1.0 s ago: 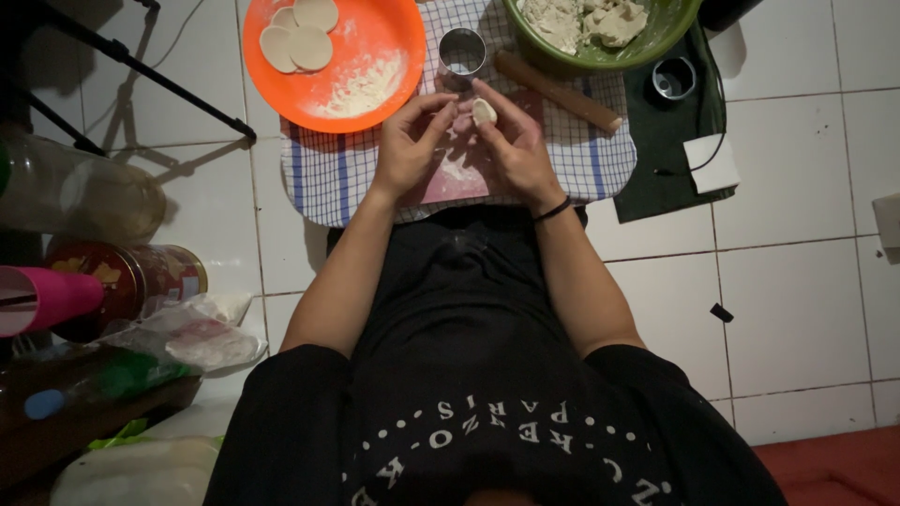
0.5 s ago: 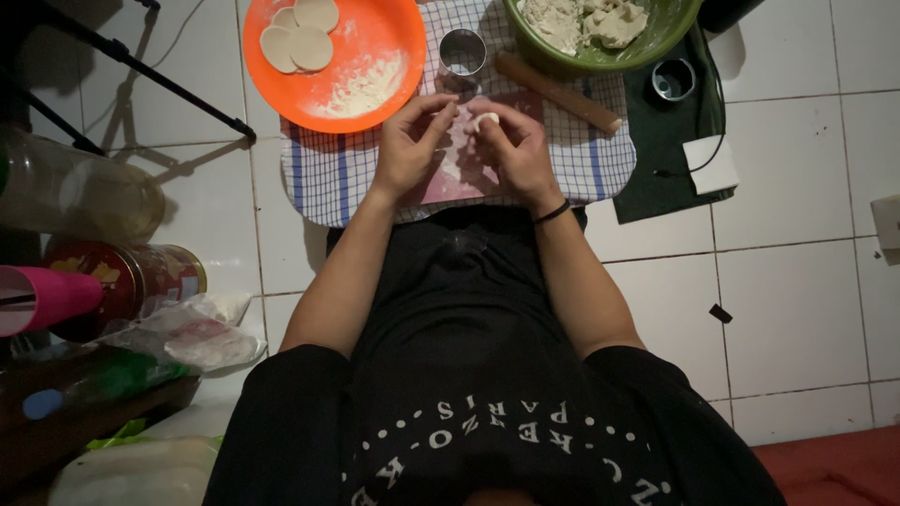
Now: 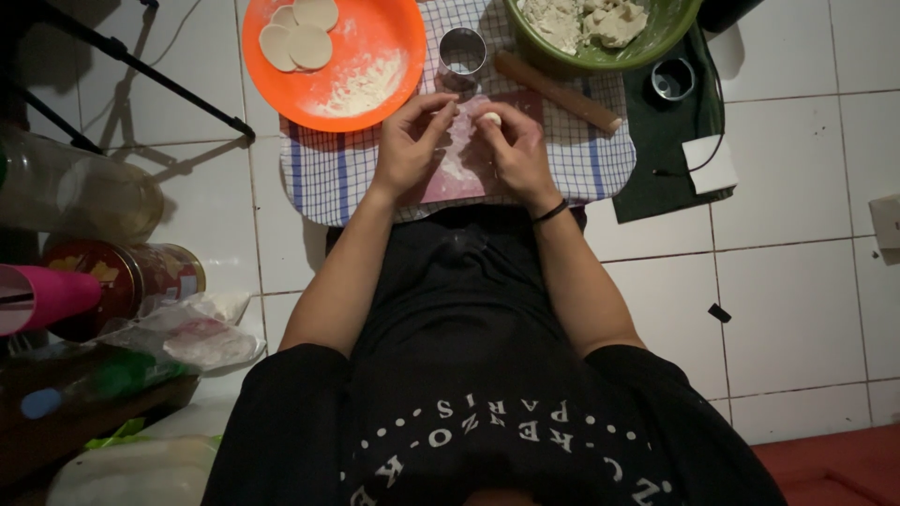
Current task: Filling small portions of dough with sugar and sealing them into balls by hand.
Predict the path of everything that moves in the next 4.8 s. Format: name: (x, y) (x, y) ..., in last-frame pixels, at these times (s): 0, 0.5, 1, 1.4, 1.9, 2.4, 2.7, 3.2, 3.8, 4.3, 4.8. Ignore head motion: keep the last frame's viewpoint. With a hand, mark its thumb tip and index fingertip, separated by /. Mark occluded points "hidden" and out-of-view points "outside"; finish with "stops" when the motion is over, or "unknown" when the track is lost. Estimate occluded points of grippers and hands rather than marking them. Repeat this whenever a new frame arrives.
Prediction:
small white piece of dough: (491, 119) (481, 121) (482, 114) (480, 116) (484, 113) (483, 117) (486, 122) (475, 110) (477, 123) (477, 109) (469, 117)
right hand: (479, 125)/(470, 115) (476, 126)/(466, 110) (482, 119)/(472, 104) (479, 124)/(473, 99) (472, 126)/(472, 99) (476, 130)/(474, 96) (484, 123)/(477, 114) (473, 131)/(475, 91) (469, 137)/(465, 112) (470, 127)/(470, 94) (473, 126)/(477, 105)

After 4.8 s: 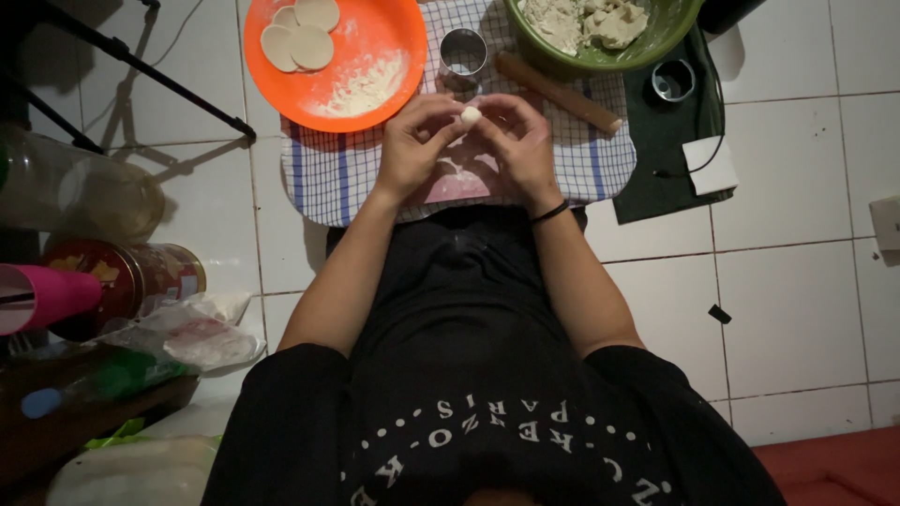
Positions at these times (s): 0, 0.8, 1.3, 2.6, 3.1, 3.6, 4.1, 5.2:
small white piece of dough: (471, 117) (466, 112) (462, 108) (459, 113) (461, 115) (461, 122) (447, 113) (456, 121)
left hand: (465, 129)/(465, 112) (466, 130)/(467, 100) (459, 120)/(462, 98) (462, 120)/(459, 93) (465, 121)/(465, 98) (464, 119)/(464, 108) (459, 122)/(458, 96) (457, 115)/(465, 105)
right hand: (475, 125)/(479, 104) (478, 121)/(476, 105) (464, 129)/(467, 103) (463, 130)/(470, 115) (465, 126)/(475, 111) (460, 134)/(471, 121) (485, 118)/(486, 110) (487, 111)/(489, 106)

